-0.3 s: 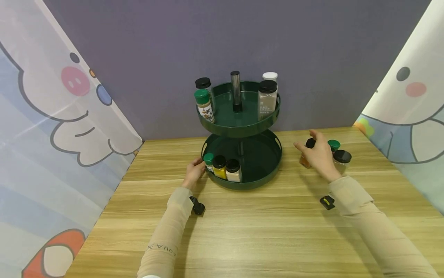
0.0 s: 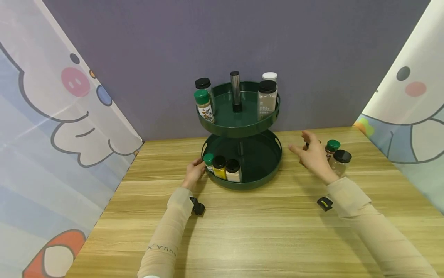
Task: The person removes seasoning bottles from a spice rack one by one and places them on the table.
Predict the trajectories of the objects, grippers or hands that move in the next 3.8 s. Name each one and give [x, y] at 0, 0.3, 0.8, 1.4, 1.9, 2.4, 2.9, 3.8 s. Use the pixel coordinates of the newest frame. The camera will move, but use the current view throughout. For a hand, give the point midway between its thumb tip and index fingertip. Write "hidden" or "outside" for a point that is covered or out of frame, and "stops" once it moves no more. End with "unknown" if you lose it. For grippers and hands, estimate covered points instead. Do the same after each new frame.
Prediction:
right hand: [300, 136] [286, 145] [270, 155] [255, 164] [243, 168] [231, 170] stops

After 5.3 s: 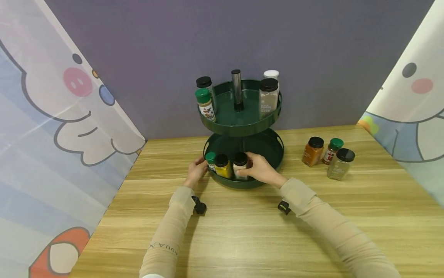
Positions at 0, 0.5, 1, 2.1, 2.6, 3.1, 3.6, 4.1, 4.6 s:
black-lidded jar of white powder: [241, 165] [248, 160] [260, 154] [289, 153] [301, 156] [311, 162] [316, 167] [321, 171] [324, 172]
right hand: [237, 167] [245, 159] [259, 155] [289, 155] [303, 157] [312, 159] [318, 166] [322, 170] [325, 171]

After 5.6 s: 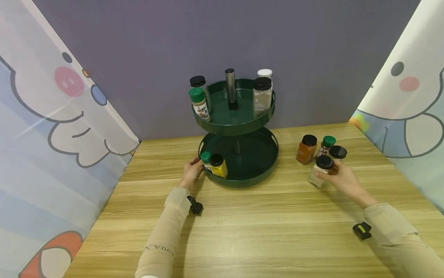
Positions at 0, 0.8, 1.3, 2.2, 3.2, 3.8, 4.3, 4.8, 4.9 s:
right hand: [324, 168] [325, 173] [329, 173] [345, 157] [303, 155] [281, 155] [278, 153] stops

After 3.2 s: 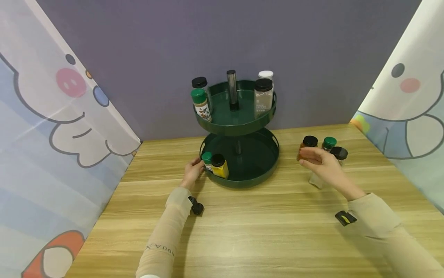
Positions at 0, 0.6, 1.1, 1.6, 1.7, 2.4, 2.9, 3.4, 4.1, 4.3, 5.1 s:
small green-capped shaker: [208, 161] [208, 161] [208, 161] [208, 161] [208, 161] [208, 161] [208, 161] [208, 162] [207, 161] [208, 161] [195, 145]
left hand: [201, 159] [201, 160] [200, 159] [195, 159] [194, 160] [197, 153] [204, 158] [208, 159] [209, 159] [209, 159] [193, 139]
right hand: [304, 156] [282, 156] [279, 154] stops

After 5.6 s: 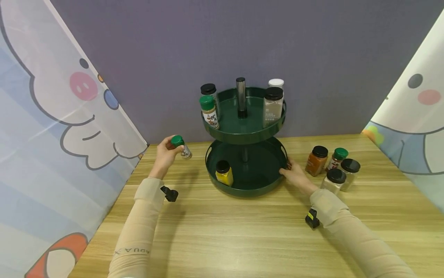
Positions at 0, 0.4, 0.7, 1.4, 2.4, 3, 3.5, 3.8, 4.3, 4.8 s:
small green-capped shaker: [182, 147] [178, 151] [180, 157] [179, 166] stops
left hand: [178, 141] [174, 146] [175, 153] [174, 162] [174, 160] [173, 152] [192, 158] [204, 166] [218, 170] [227, 172]

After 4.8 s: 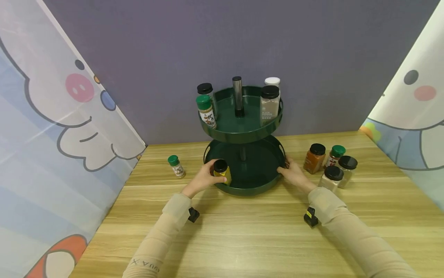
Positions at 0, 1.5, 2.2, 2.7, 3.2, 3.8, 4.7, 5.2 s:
black-lidded jar of yellow powder: [222, 172] [222, 170] [214, 162] [199, 161] [182, 169] [174, 177] [169, 179] [169, 179]
left hand: [225, 172] [226, 169] [218, 161] [201, 159] [183, 168] [174, 176] [169, 178] [167, 177]

